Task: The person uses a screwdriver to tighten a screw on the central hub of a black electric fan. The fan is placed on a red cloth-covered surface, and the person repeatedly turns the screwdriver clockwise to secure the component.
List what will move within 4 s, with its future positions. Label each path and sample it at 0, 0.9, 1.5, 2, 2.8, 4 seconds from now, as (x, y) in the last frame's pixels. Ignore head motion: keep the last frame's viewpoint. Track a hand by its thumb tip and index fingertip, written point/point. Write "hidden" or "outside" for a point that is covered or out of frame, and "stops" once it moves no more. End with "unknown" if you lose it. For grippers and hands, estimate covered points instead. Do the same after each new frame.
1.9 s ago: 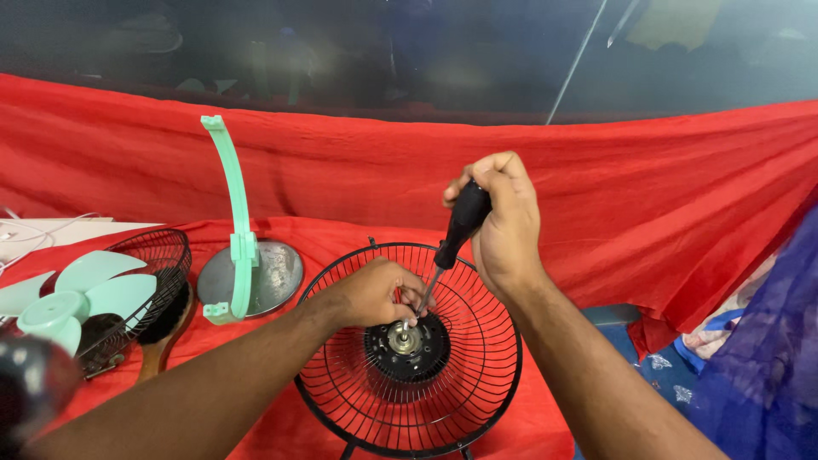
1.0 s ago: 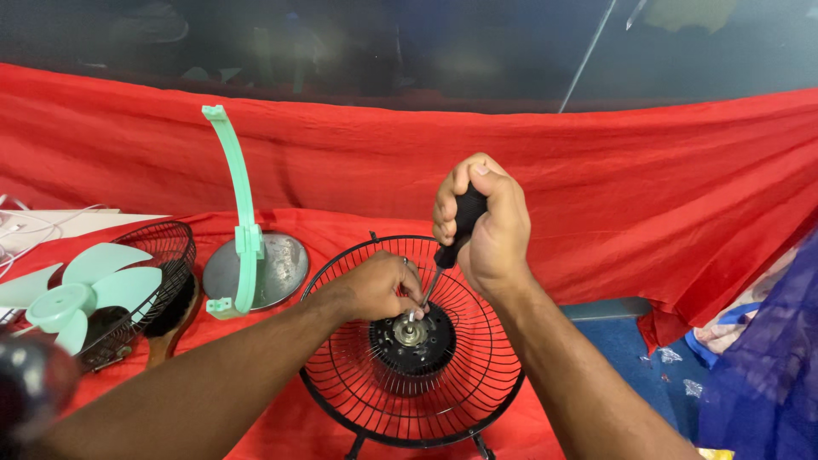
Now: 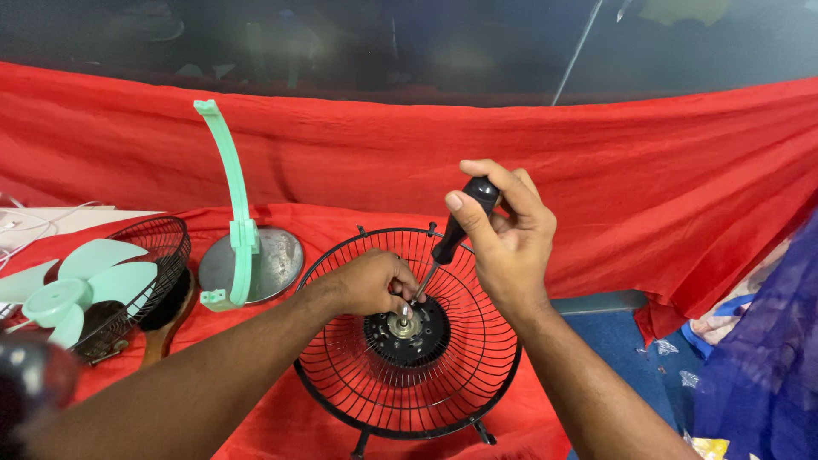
left hand: (402, 315)/(414, 301) (416, 320)/(396, 294) (415, 315)/(414, 306) (430, 321)/(415, 309) (419, 314)/(421, 307) (413, 311)/(424, 307)
right hand: (452, 200)/(462, 167) (470, 152)/(446, 168) (464, 159)/(445, 173) (449, 158)/(426, 192) (468, 164)/(441, 190) (462, 174)/(420, 196)

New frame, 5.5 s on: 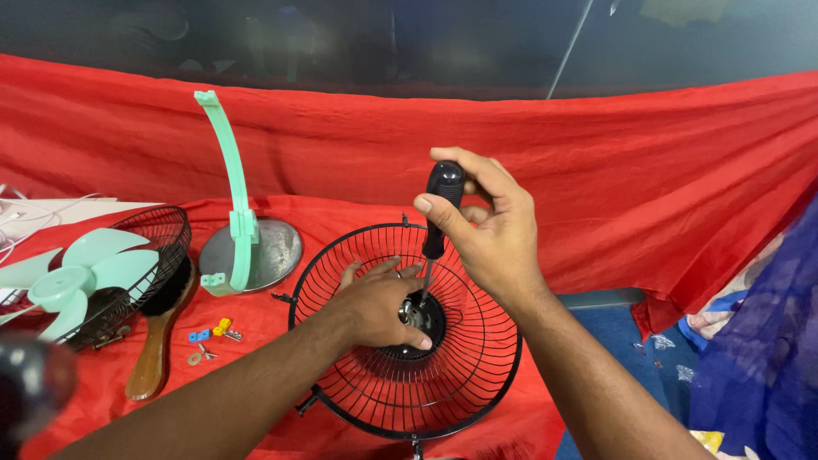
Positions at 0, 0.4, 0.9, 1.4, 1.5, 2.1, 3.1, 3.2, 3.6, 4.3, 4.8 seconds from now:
left hand: (422, 353)/(420, 282) (422, 349)/(420, 286) (428, 338)/(424, 283) stops
right hand: (423, 200)/(434, 155) (443, 222)/(446, 169) (439, 177)/(452, 150) (447, 197)/(445, 168) (455, 203)/(450, 175) (457, 193)/(463, 170) (446, 196)/(458, 171) (438, 193)/(452, 162) (439, 197)/(449, 158) (440, 212)/(435, 172) (427, 185)/(436, 160)

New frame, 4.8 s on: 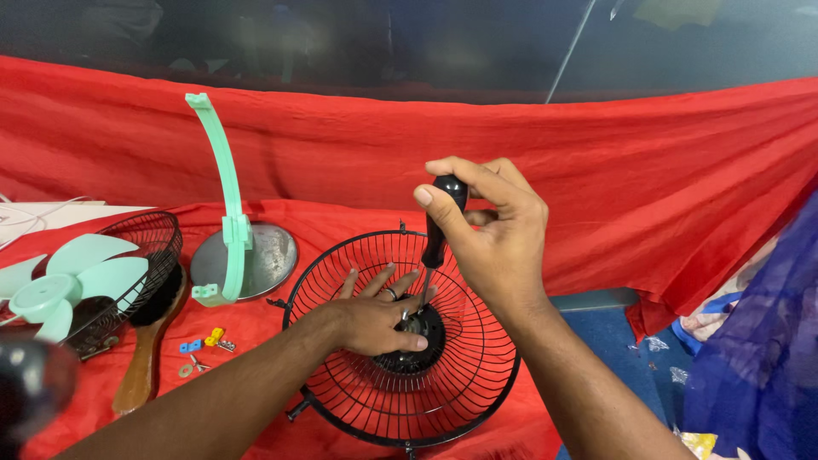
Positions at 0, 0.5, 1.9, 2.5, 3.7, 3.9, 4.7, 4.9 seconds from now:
black-handled screwdriver: (435, 243) (437, 247) (447, 254) (452, 241) (434, 244) (429, 244) (446, 241) (440, 245)
left hand: (425, 348)/(428, 292) (424, 350)/(433, 297) (419, 348)/(431, 293) (415, 322)/(402, 307) (407, 312)/(404, 311) (409, 322)/(409, 307) (417, 340)/(404, 301) (416, 340)/(402, 302)
right hand: (425, 192)/(434, 166) (436, 214)/(432, 180) (460, 221)/(453, 186) (451, 198)/(460, 170) (423, 204)/(427, 168) (411, 212)/(415, 169) (455, 206)/(448, 166) (437, 211)/(440, 175)

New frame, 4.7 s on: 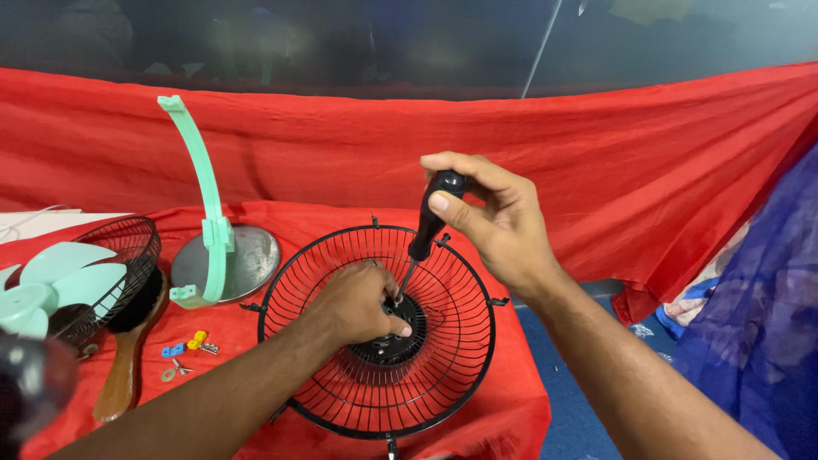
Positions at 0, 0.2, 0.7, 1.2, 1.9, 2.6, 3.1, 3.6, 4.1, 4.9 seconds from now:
black-handled screwdriver: (424, 236) (419, 240) (414, 243) (410, 236) (411, 243) (410, 243) (409, 237) (408, 235) (410, 238) (418, 234)
left hand: (404, 337)/(391, 299) (402, 337)/(388, 300) (403, 340)/(388, 304) (404, 339)/(385, 310) (405, 340)/(391, 305) (406, 342)/(391, 306) (407, 342)/(393, 307) (406, 318)/(391, 308) stops
right hand: (432, 201)/(425, 163) (415, 207)/(417, 171) (421, 218)/(405, 181) (398, 196)/(401, 161) (424, 212)/(404, 180) (401, 200)/(399, 176) (419, 173)/(397, 170) (396, 191)/(393, 161) (425, 190)/(403, 171) (420, 195)/(411, 166)

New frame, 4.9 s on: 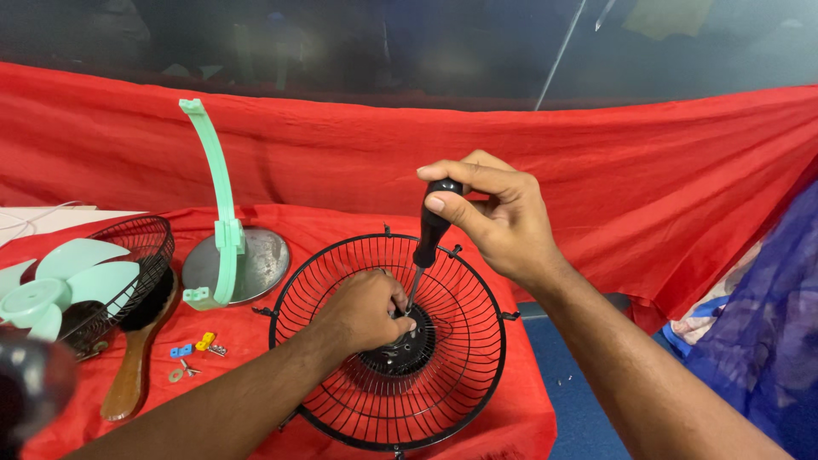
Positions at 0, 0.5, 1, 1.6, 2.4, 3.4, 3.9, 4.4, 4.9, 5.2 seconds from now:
black-handled screwdriver: (428, 243) (423, 241) (416, 248) (420, 246) (429, 248) (459, 281) (463, 304) (451, 276) (454, 266) (464, 259)
left hand: (409, 329)/(399, 312) (406, 321)/(397, 313) (406, 321)/(400, 315) (403, 319)/(409, 314) (415, 329)/(404, 315) (307, 299)/(314, 293) (293, 290)/(309, 289) (296, 296)/(305, 289) (299, 289)/(307, 281) (298, 288)/(307, 282)
right hand: (432, 204)/(423, 175) (412, 205)/(412, 176) (410, 212)/(402, 177) (424, 208)/(409, 179) (451, 213)/(431, 176) (451, 295)/(449, 266) (452, 316)/(450, 283) (441, 294)/(432, 248) (441, 287)/(424, 246) (444, 277)/(419, 260)

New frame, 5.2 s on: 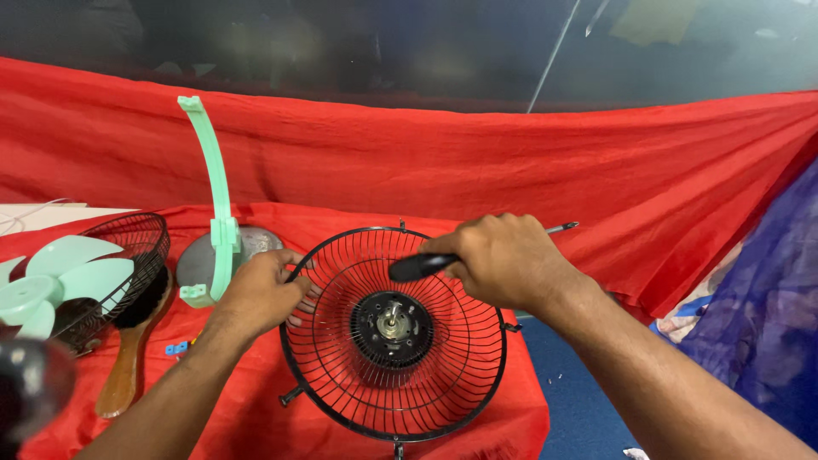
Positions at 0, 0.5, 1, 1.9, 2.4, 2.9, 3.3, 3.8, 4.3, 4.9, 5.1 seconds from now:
black-handled screwdriver: (470, 253) (454, 218) (457, 250) (488, 244) (451, 332) (420, 343) (417, 340) (413, 335) (415, 329) (414, 335) (421, 329)
left hand: (306, 281)/(315, 275) (324, 274)/(317, 246) (326, 279)/(312, 230) (329, 292)/(302, 274) (357, 282)/(353, 247) (331, 253)/(350, 244) (382, 274)/(383, 251) (402, 310)/(398, 308) (419, 287)/(393, 287) (397, 326)/(397, 312) (399, 326)/(402, 312)
right hand: (451, 270)/(427, 253) (441, 232)/(414, 220) (456, 252)/(425, 249) (456, 263)/(457, 245) (452, 373)/(444, 331) (411, 422)/(404, 361) (393, 412)/(402, 371) (376, 403)/(399, 381) (395, 392)/(408, 347) (401, 381)/(409, 351) (415, 371)/(422, 348)

